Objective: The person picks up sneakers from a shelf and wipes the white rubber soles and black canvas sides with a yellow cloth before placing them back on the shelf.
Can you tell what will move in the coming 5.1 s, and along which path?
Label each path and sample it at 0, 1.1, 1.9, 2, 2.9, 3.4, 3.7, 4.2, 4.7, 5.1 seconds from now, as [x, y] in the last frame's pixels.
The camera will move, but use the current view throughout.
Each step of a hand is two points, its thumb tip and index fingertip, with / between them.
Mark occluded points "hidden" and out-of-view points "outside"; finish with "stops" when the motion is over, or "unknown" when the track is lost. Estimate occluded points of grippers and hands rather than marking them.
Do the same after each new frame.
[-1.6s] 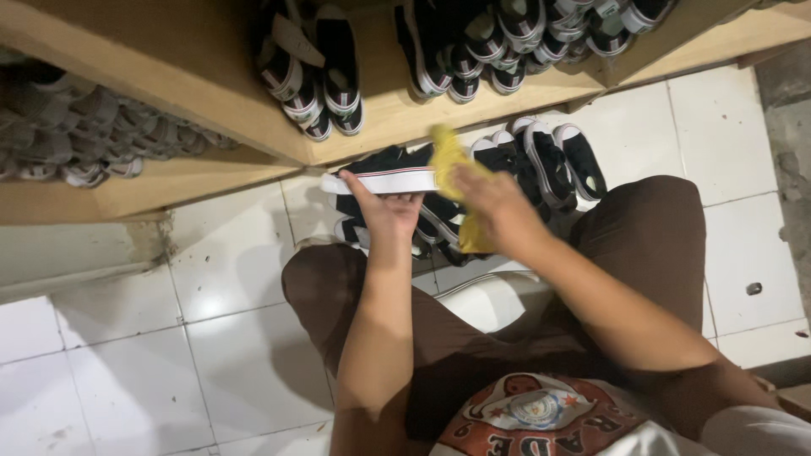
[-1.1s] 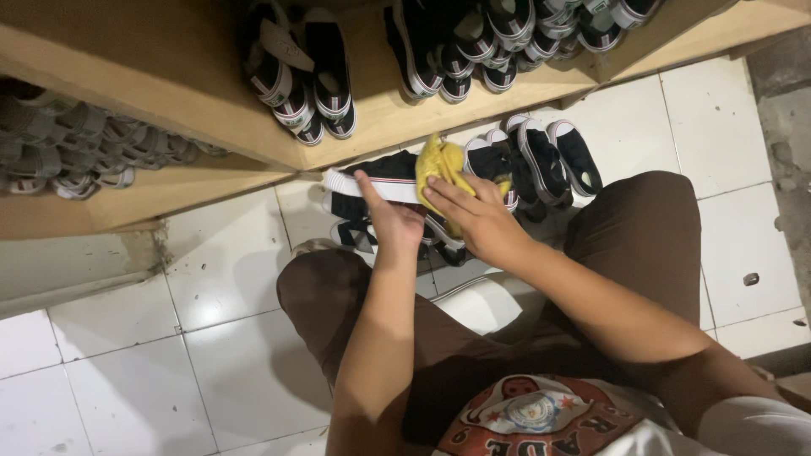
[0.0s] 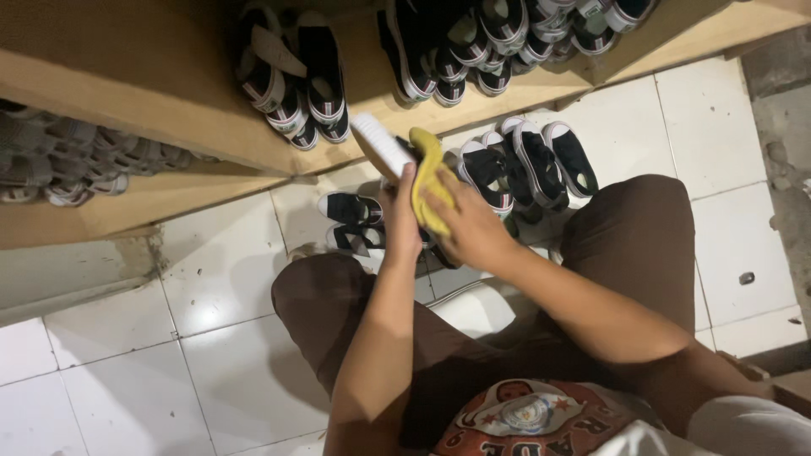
yellow cloth: [430, 181] [507, 161] [474, 234] [465, 226] [357, 141] [381, 139] [472, 175] [535, 195] [494, 214] [410, 160]
black sneaker with tag: [393, 158] [410, 158] [433, 133] [418, 127] [326, 103] [356, 49] [433, 78] [511, 95] [436, 140] [374, 95]
left hand: [419, 157]/[400, 170] [404, 159]/[390, 160] [421, 162]/[416, 158] [411, 162]/[407, 158] [368, 158]/[348, 167] [353, 160]/[341, 164] [341, 172]/[332, 175] [252, 234]/[254, 225] [285, 199]/[298, 185] [293, 191]/[313, 177]
right hand: [443, 234]/[423, 198] [540, 175]/[516, 169] [458, 197]/[451, 180] [445, 188]/[440, 169] [330, 119]/[318, 108] [364, 111]/[369, 114] [443, 135]/[444, 137] [522, 154]/[520, 150] [464, 182]/[468, 183] [378, 125]/[393, 131]

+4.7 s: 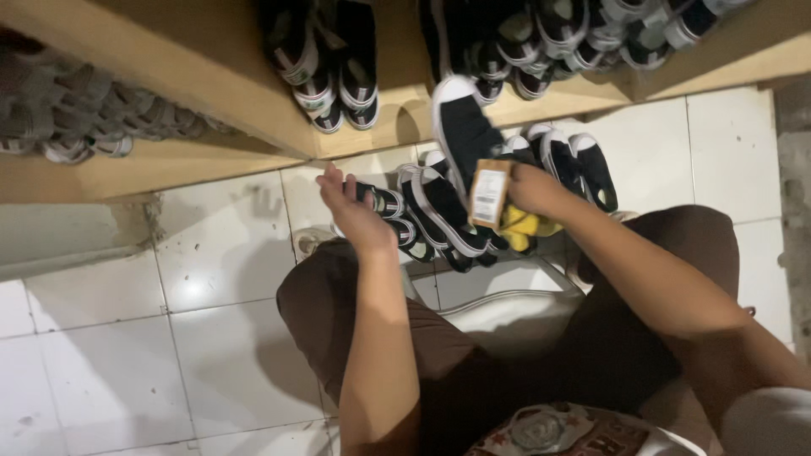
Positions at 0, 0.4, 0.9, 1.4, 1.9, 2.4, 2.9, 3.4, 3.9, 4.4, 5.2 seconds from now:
yellow cloth: [523, 225] [438, 159] [416, 148] [589, 209] [633, 189] [624, 192] [677, 98] [674, 75] [617, 82] [564, 89] [540, 268]
black sneaker with tag: [471, 142] [408, 87] [389, 64] [412, 69] stops
black strap sneaker: [559, 22] [559, 22] [559, 22] [559, 22] [559, 22] [559, 22] [559, 22] [559, 22] [559, 22] outside [497, 122]
left hand: [317, 188]/[328, 174] [326, 181]/[346, 168] [348, 176]/[367, 163] [362, 175]/[380, 161] [424, 187]/[430, 177] [426, 171]/[429, 163] [437, 164]/[445, 163] [443, 160]/[449, 160] [443, 157]/[444, 160] [446, 158]/[440, 160] [397, 211]/[393, 179]
right hand: [497, 189]/[498, 190] [410, 119]/[423, 127] [417, 138]/[405, 129] [562, 174]/[557, 160] [650, 162]/[677, 118] [629, 171]/[621, 133] [705, 47]/outside [710, 3]/outside [632, 23]/outside [569, 46]/[579, 48] [550, 239]/[559, 215]

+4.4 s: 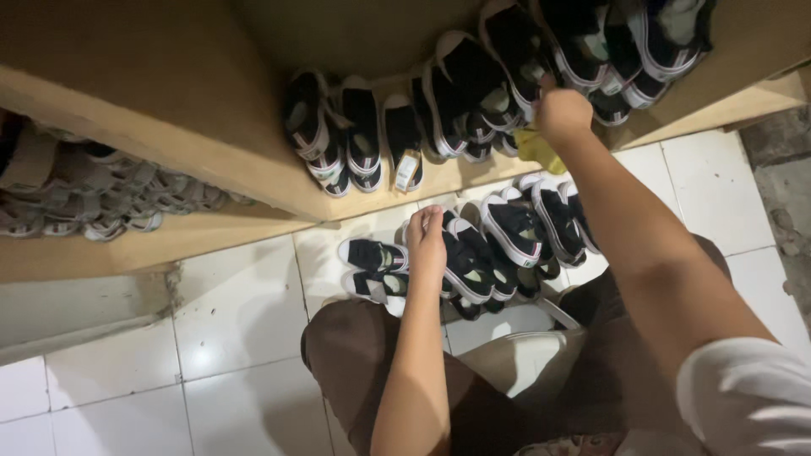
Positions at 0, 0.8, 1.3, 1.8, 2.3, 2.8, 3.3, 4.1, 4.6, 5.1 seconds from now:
yellow cloth: [539, 148] [537, 308] [574, 230] [525, 340] [546, 221] [537, 187] [509, 260] [541, 307] [520, 319] [484, 272]
black strap sneaker: [520, 57] [478, 180] [466, 247] [448, 237] [497, 273] [501, 283] [451, 244] [423, 229] [430, 225] [423, 223]
left hand: [440, 214]/[435, 216] [400, 264]/[394, 237] [465, 239]/[463, 255] [417, 241]/[459, 229] [473, 269]/[498, 269] [473, 263]/[524, 277] [429, 246]/[481, 238] [392, 235]/[444, 214] [392, 223]/[437, 206] [404, 228]/[453, 219]
right hand: [537, 114]/[546, 115] [542, 280]/[547, 258] [594, 264]/[594, 237] [530, 355]/[520, 344] [580, 193]/[564, 179] [534, 218]/[526, 207] [504, 256]/[505, 248] [539, 281]/[522, 262] [518, 323]/[500, 307] [481, 307]/[485, 288]

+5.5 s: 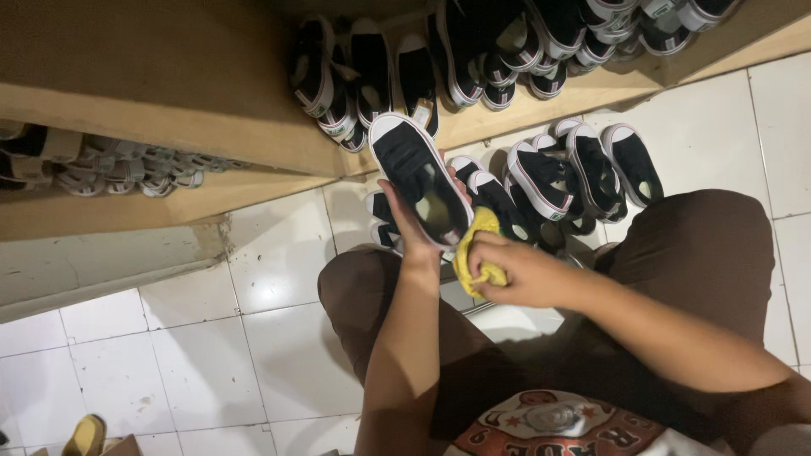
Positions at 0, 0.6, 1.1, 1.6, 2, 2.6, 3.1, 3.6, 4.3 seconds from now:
yellow cloth: [479, 251] [483, 192] [543, 164] [531, 172] [483, 212] [461, 205] [498, 138] [480, 222] [539, 127]
black strap sneaker: [421, 181] [406, 170] [442, 176] [430, 173] [420, 172] [400, 167] [442, 179] [439, 169] [510, 192]
left hand: [381, 188]/[442, 164] [408, 183]/[406, 185] [408, 172]/[463, 159] [400, 178]/[447, 164] [385, 173]/[429, 156] [397, 172]/[405, 181] [427, 162]/[428, 180] [427, 163]/[442, 177] [515, 222]/[481, 182]
right hand: [479, 294]/[479, 278] [488, 233]/[485, 220] [573, 174]/[602, 137] [560, 174]/[545, 151] [512, 225]/[479, 220] [481, 251]/[446, 227] [519, 192]/[522, 141] [499, 239]/[461, 216] [547, 138]/[566, 115]

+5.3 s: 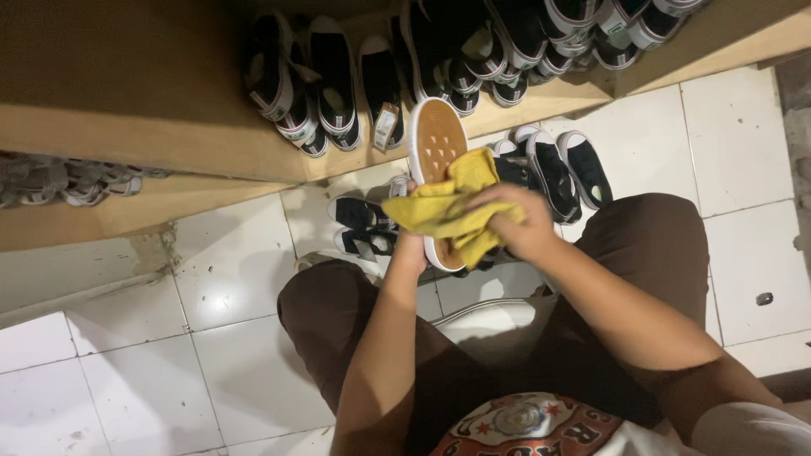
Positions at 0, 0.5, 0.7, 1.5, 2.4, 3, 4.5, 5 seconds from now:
yellow cloth: [456, 206] [459, 160] [504, 135] [518, 150] [476, 156] [485, 162] [495, 176] [454, 278]
black strap sneaker: [440, 171] [449, 236] [470, 201] [456, 184] [446, 198] [452, 200] [434, 179] [402, 171]
left hand: [423, 185]/[444, 183] [475, 228]/[446, 194] [490, 230]/[448, 199] [468, 229]/[426, 201] [462, 226]/[425, 190] [471, 237]/[432, 197] [453, 220]/[410, 218] [419, 203]/[382, 206]
right hand: [487, 228]/[472, 208] [459, 221]/[448, 214] [530, 149]/[529, 133] [493, 208]/[476, 197] [466, 210]/[449, 198] [465, 215]/[455, 206] [515, 168]/[524, 149] [416, 271]/[427, 215]

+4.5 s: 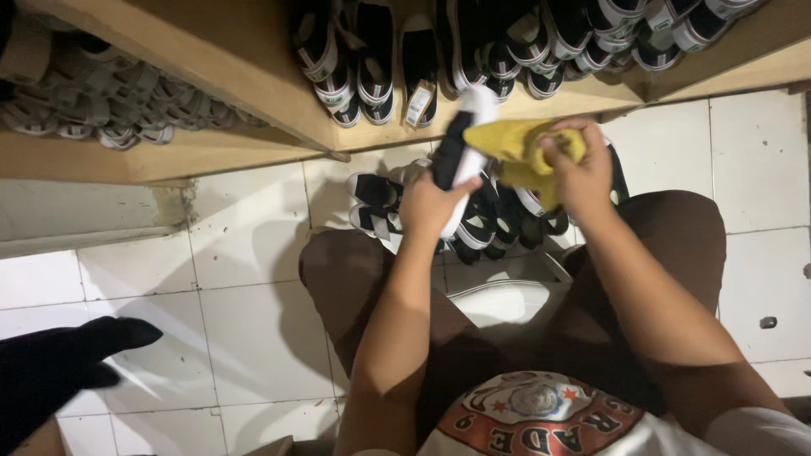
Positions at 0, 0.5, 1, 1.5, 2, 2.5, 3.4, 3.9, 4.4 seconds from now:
yellow cloth: [527, 155] [476, 250] [490, 233] [461, 186] [396, 114] [414, 99] [614, 200] [657, 161] [651, 159]
black strap sneaker: [463, 158] [432, 147] [443, 148] [430, 107] [424, 58] [425, 46] [422, 55] stops
left hand: [483, 191]/[438, 189] [452, 172]/[412, 175] [446, 161]/[421, 155] [427, 158]/[393, 159] [393, 171]/[385, 168] [402, 168]/[400, 165] [466, 170]/[436, 157] [558, 225]/[561, 189] [553, 225]/[543, 202]
right hand: [548, 149]/[559, 130] [440, 239]/[455, 188] [477, 203]/[476, 188] [437, 153]/[443, 152] [371, 56]/[375, 69] [375, 39]/[390, 55] [596, 157]/[597, 155] [680, 120]/[668, 121] [666, 118]/[656, 120]

